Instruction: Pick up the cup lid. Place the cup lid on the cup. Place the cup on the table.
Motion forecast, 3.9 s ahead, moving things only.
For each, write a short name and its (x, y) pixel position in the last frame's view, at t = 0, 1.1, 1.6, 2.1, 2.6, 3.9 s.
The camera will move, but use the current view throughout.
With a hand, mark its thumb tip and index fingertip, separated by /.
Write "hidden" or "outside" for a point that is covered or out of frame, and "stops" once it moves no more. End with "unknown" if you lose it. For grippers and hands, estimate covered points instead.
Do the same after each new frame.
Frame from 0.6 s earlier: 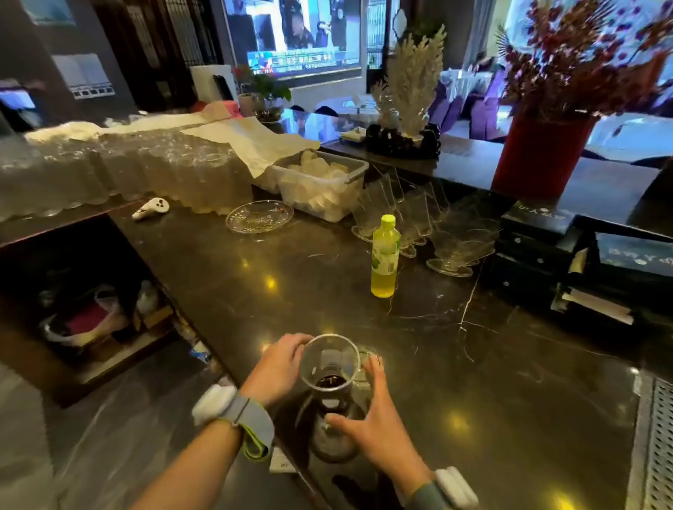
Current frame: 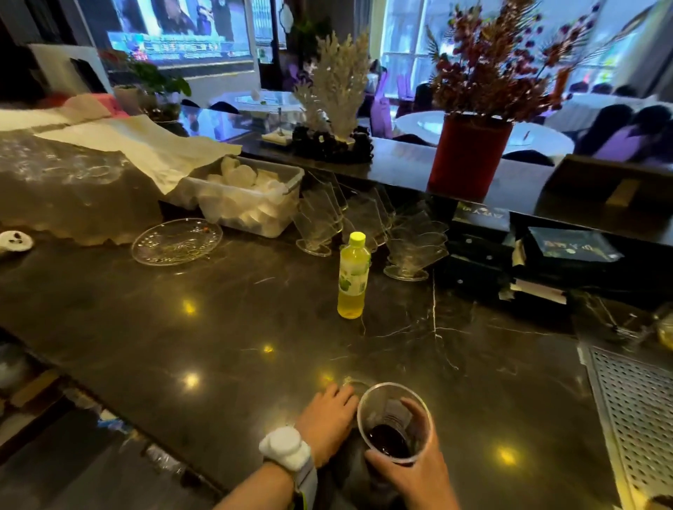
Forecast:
clear plastic cup with dark drink: (392, 431) (396, 414) (398, 414) (403, 410) (404, 413) (392, 326)
clear plastic cup lid: (354, 393) (393, 389) (397, 395) (402, 392) (403, 398) (392, 310)
left hand: (352, 414)/(356, 395) (366, 382)/(369, 369) (370, 369)/(384, 380) (373, 366)/(388, 371) (375, 371)/(393, 363) (346, 365)/(355, 360)
right hand: (359, 462)/(392, 401) (417, 383)/(423, 353) (415, 373)/(400, 360) (412, 361)/(396, 359) (417, 366)/(399, 370) (374, 340)/(396, 307)

